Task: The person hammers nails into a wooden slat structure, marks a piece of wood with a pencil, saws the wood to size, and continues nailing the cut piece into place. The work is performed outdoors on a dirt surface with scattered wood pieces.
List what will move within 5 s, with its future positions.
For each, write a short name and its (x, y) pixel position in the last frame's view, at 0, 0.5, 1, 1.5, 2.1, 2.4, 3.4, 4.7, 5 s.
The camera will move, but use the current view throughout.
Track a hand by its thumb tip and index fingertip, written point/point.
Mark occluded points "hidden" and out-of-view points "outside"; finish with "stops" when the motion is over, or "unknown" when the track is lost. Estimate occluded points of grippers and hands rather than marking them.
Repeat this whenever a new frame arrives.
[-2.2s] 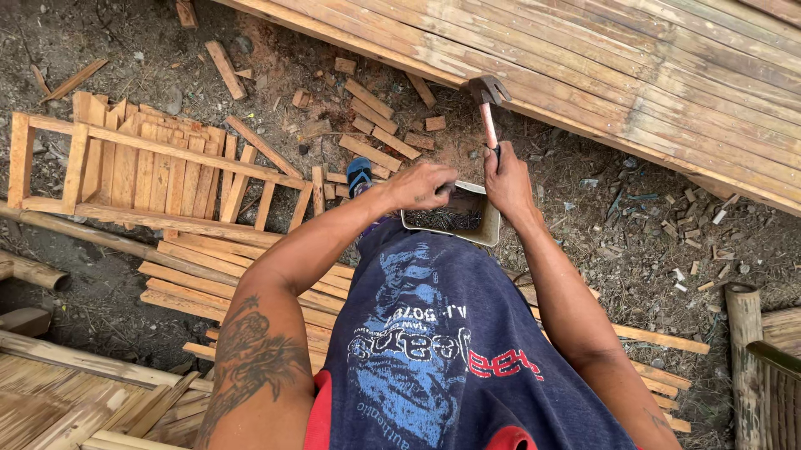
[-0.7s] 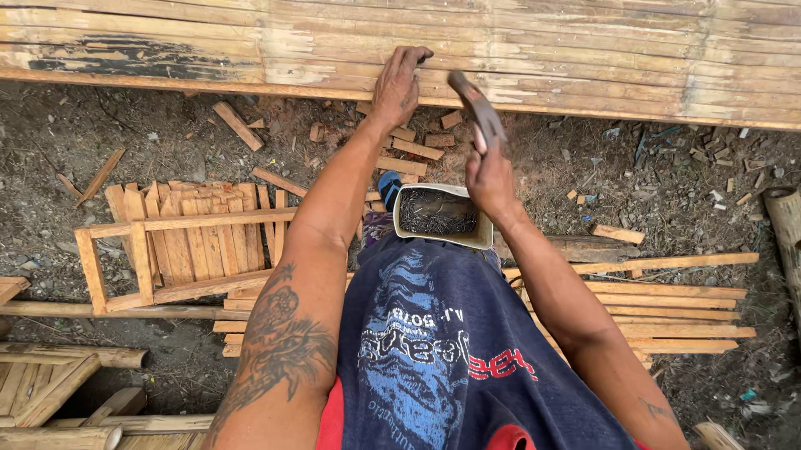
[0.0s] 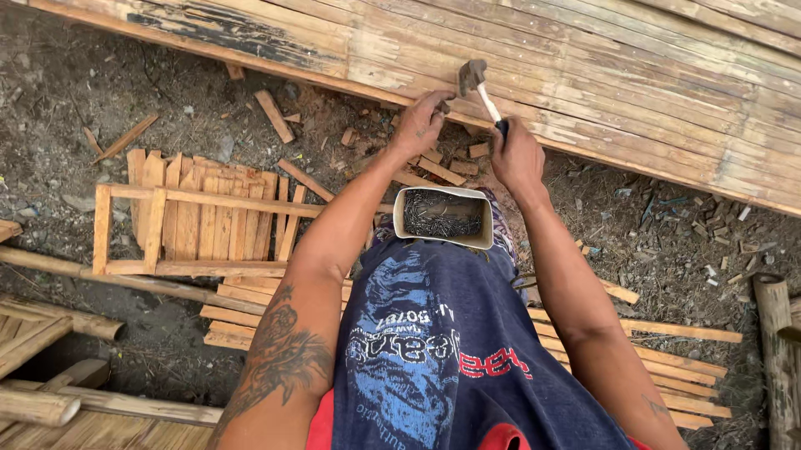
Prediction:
claw hammer: (486, 100) (489, 40) (489, 40) (489, 40) hidden hidden hidden hidden hidden
left hand: (437, 116)/(449, 94) (307, 107)/(311, 92) outside outside outside outside outside outside outside
right hand: (501, 123)/(512, 123) (352, 15)/(350, 1) outside outside outside outside outside outside outside

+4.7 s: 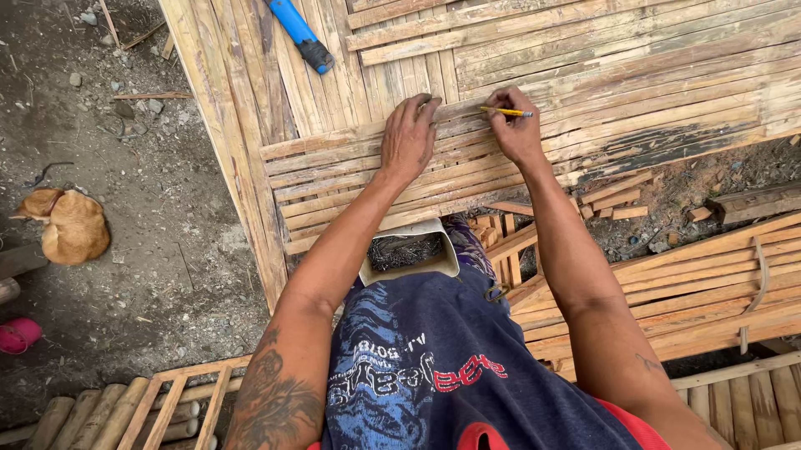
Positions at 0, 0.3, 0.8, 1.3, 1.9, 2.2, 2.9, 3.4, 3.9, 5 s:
yellow pencil: (507, 111) (494, 106) (487, 106) (493, 121) (495, 136) (491, 139) (492, 146) (497, 140) (496, 163) (500, 176)
left hand: (430, 123)/(434, 97) (442, 115)/(439, 103) (441, 116)/(437, 104) (441, 117)/(438, 105) (439, 116)/(436, 103) (438, 117)/(436, 105) (438, 118)/(436, 102) (447, 133)/(434, 105) (451, 142)/(436, 111) (451, 143)/(438, 111)
right hand: (493, 99)/(490, 96) (481, 110)/(487, 109) (475, 103)/(480, 108) (478, 113)/(483, 115) (480, 129)/(484, 132) (481, 135)/(485, 139) (482, 146)/(488, 149) (485, 149)/(490, 150) (485, 161)/(490, 162) (486, 174)/(492, 178)

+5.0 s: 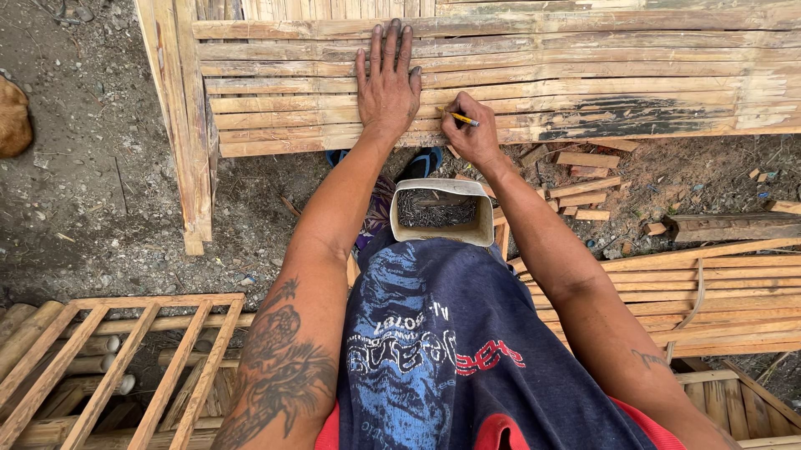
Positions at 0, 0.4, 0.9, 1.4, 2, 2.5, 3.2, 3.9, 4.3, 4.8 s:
yellow pencil: (462, 117) (459, 125) (464, 140) (464, 146) (416, 93) outside outside outside stops
thick wooden beam: hidden hidden hidden hidden hidden hidden outside outside (485, 84) (477, 154)
long narrow split-bamboo strip: (526, 37) (526, 37) (526, 37) (526, 37) (526, 37) (526, 37) (526, 37) (526, 37) (454, 32) (453, 39)
left hand: (416, 72)/(407, 28) (418, 82)/(406, 39) (420, 86)/(409, 46) (419, 83)/(409, 42) (365, 72)/(365, 38) (234, 43)/(229, 15) outside (378, 54)/outside (378, 70)/(381, 13) (385, 63)/(394, 14)
right hand: (448, 113)/(453, 118) (448, 123)/(452, 124) (450, 137)/(454, 139) (450, 145)/(456, 147) (394, 98)/(401, 98) (279, 3)/(307, 12) outside (406, 75)/(447, 44) (446, 165)/(485, 144) (435, 225)/(475, 205)

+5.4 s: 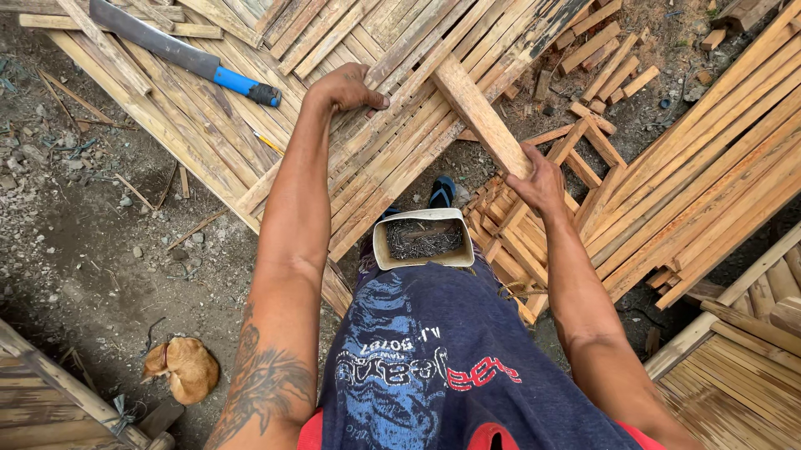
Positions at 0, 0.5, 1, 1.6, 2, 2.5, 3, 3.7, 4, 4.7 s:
thick wooden beam: (481, 115) (475, 47) stops
hand saw: hidden hidden hidden outside (434, 27) (450, 80) (447, 93) (436, 95) (438, 92) (445, 78)
long narrow split-bamboo strip: (419, 56) (432, 36) outside outside outside (444, 25) (417, 75) hidden hidden (434, 41)
left hand: (383, 101)/(365, 82) (389, 92)/(368, 69) (387, 63)/(375, 46) (388, 65)/(377, 45) (385, 61)/(376, 44) (393, 54)/(384, 58) (390, 58)/(384, 65) (389, 70)/(384, 69) (382, 62)/(378, 73) (384, 56)/(380, 63)
right hand: (508, 169)/(521, 136) (468, 11)/outside outside outside (465, 75)/(474, 71) (486, 133)/(492, 128) (469, 149)/(474, 145) (455, 155)/(460, 148) (451, 153)/(462, 149) (481, 138)/(482, 133)

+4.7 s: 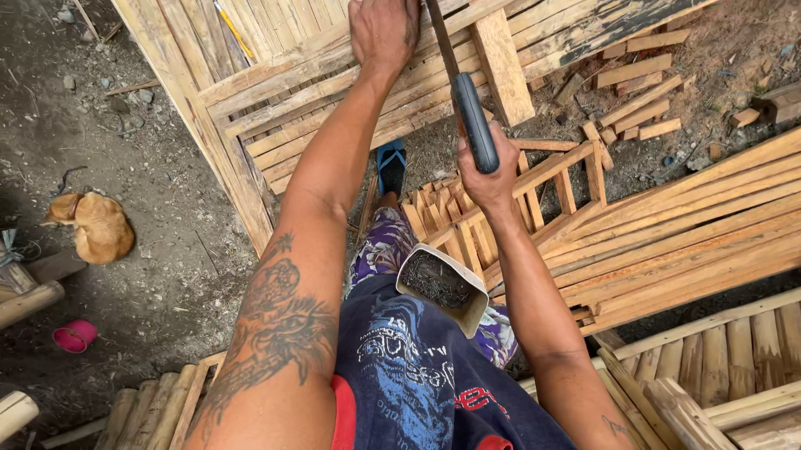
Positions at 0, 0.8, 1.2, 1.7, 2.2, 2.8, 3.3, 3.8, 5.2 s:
hand saw: (452, 65) (447, 39) (446, 58) (453, 64) (440, 35) (431, 12) (451, 88) (455, 83) (443, 47)
long narrow split-bamboo strip: (469, 10) (479, 6) outside outside outside outside outside outside (461, 4)
left hand: (404, 1)/(398, 7) (415, 11)/(405, 8) outside outside outside/(402, 3) outside outside (382, 47)/(388, 21) (389, 60)/(390, 25)
right hand: (462, 150)/(466, 145) (463, 129)/(459, 120) (462, 137)/(460, 112) (456, 133)/(455, 129) (455, 134)/(452, 122) (453, 128)/(452, 128) (464, 151)/(463, 133) (469, 161)/(465, 148) (457, 147)/(459, 147)

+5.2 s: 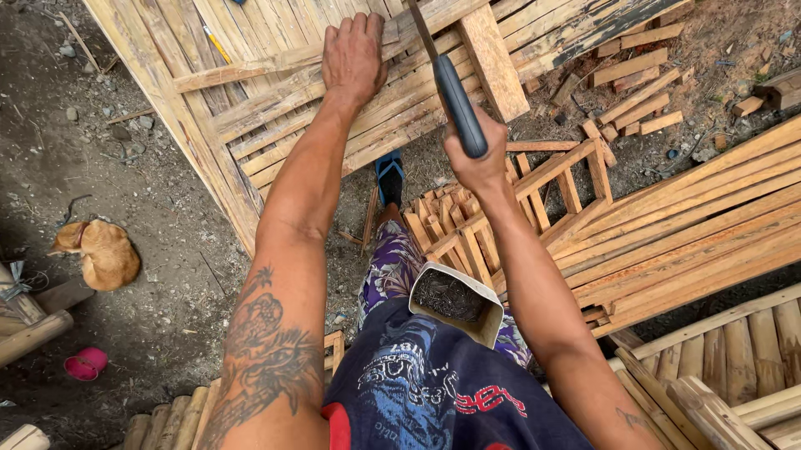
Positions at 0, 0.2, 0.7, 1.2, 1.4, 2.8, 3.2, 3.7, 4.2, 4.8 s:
thick wooden beam: (489, 53) (489, 53) (489, 53) (489, 53) (489, 53) (489, 53) (489, 53) (498, 136) (506, 152) (516, 108)
hand saw: (434, 53) (452, 103) (432, 53) (452, 106) (432, 50) (529, 7) (521, 61) (568, 131) (559, 147) (541, 89)
long split-bamboo strip with black stain: (532, 31) (532, 31) (532, 31) (532, 31) (532, 31) (532, 31) (413, 105) (430, 108) (482, 119) (484, 99)
right hand: (456, 152)/(458, 152) (465, 171)/(461, 158) (449, 133)/(450, 135) (475, 190)/(473, 178) (463, 151)/(461, 139) (497, 116)/(512, 67) (501, 160)/(500, 124) (562, 244)/(557, 220) (540, 237)/(544, 223) (532, 152)/(541, 148)

